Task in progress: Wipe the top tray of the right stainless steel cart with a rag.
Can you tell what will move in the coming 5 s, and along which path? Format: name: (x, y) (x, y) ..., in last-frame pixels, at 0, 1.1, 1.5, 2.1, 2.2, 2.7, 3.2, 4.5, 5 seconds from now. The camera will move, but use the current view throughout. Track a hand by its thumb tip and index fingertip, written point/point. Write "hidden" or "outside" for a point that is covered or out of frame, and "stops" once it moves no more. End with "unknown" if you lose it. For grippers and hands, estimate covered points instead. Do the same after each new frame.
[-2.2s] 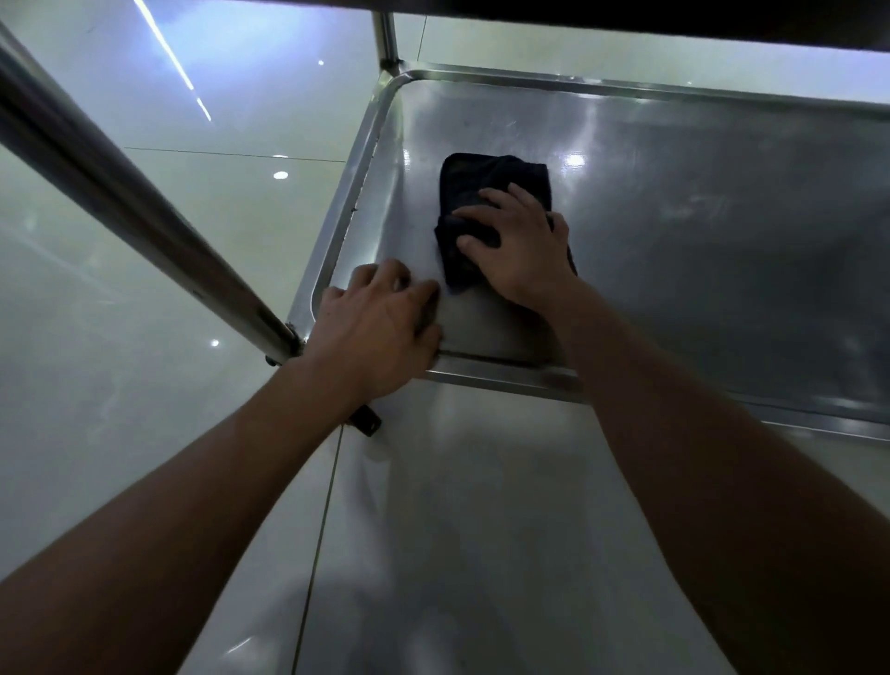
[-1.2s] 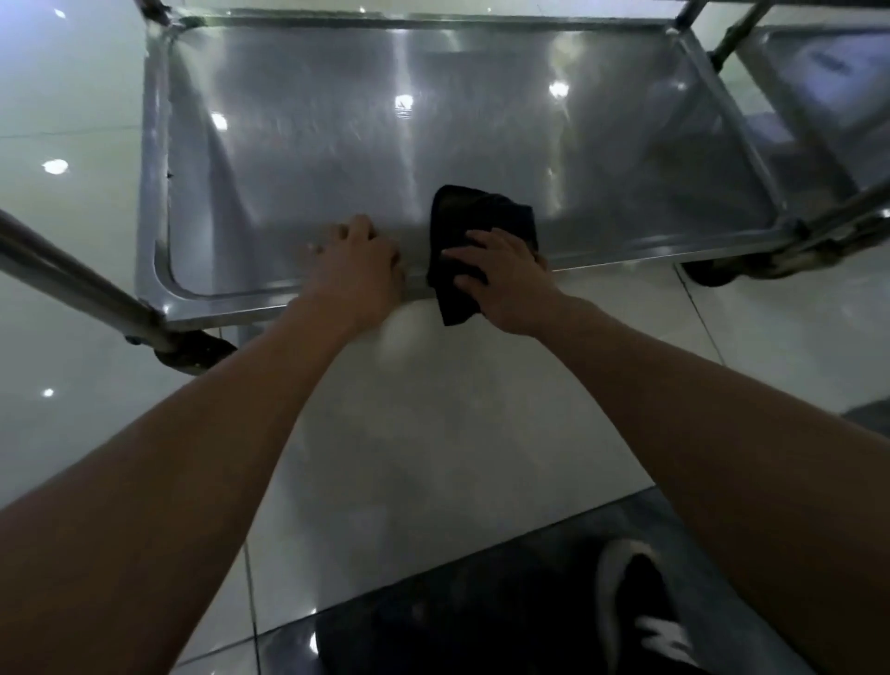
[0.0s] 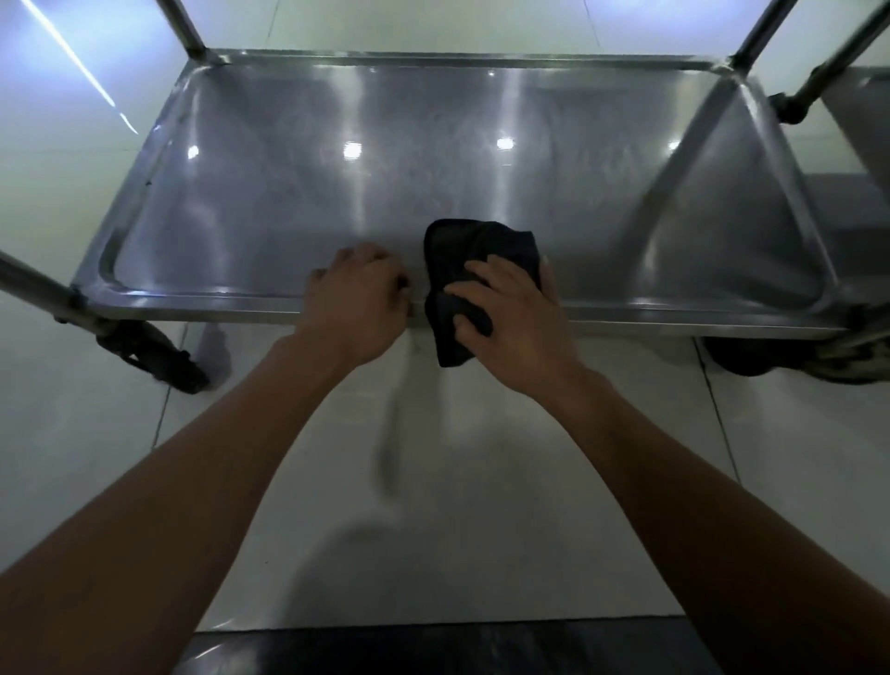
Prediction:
dark cleaning rag: (478, 284) (800, 276) (639, 242) (456, 218) (459, 219) (628, 210) (770, 212) (594, 177) (761, 202)
left hand: (401, 287)/(400, 282) (534, 291)/(527, 273) (516, 289)/(500, 288) (422, 279)/(413, 284) (429, 282)/(416, 285) (517, 257)/(510, 241) (526, 258)/(513, 234) (494, 268)/(454, 248) (606, 295)/(578, 281)
right hand: (460, 317)/(454, 288) (770, 281)/(759, 251) (604, 260)/(604, 228) (434, 230)/(418, 203) (440, 230)/(422, 204) (603, 225)/(593, 197) (737, 217)/(736, 187) (574, 188)/(562, 163) (733, 210)/(728, 183)

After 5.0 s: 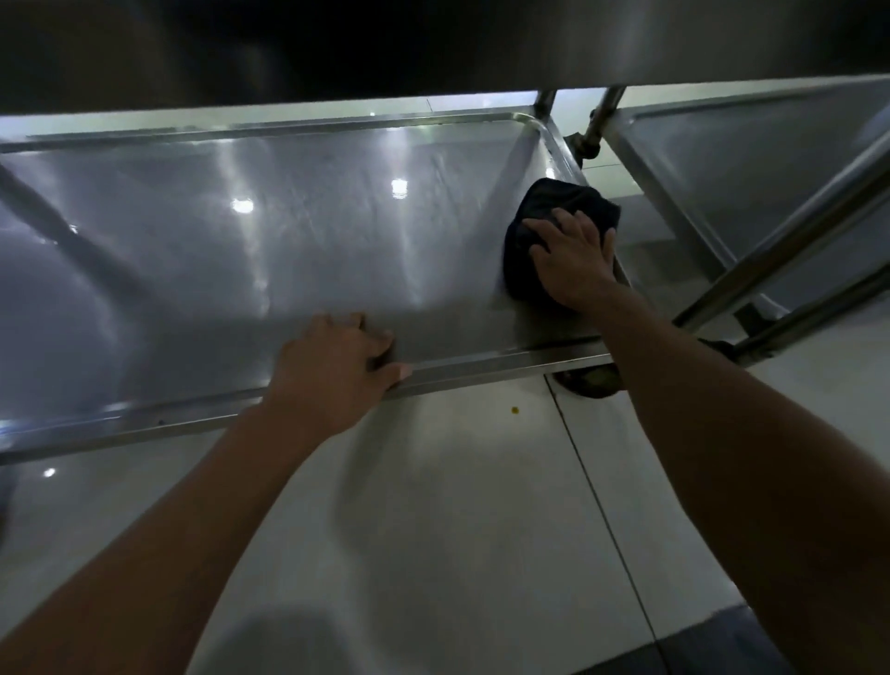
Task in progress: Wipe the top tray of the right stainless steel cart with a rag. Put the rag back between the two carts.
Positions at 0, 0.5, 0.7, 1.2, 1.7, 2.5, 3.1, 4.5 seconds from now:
dark cleaning rag: (556, 239) (588, 280) (596, 311) (507, 347) (442, 361) outside hidden hidden
left hand: (409, 363)/(391, 347) (406, 364)/(390, 341) (405, 368)/(389, 346) (403, 372)/(380, 367) (374, 375)/(369, 376) outside unknown
right hand: (533, 250)/(528, 224) (567, 293)/(560, 260) (574, 322)/(568, 287) (480, 378)/(480, 349) (432, 407)/(413, 368) outside unknown

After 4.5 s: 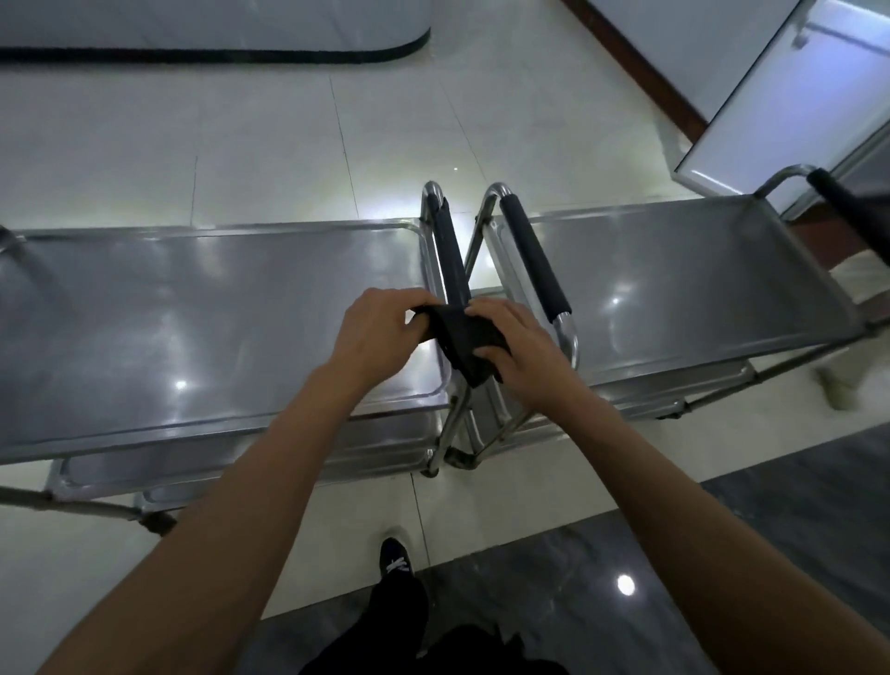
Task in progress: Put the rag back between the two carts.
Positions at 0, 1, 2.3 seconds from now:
dark cleaning rag: (462, 337) (465, 261) (483, 264)
left hand: (425, 312)/(441, 309) (439, 280)/(438, 270) (492, 274)/(470, 258)
right hand: (483, 351)/(469, 312) (485, 273)/(462, 255) (533, 271)/(517, 251)

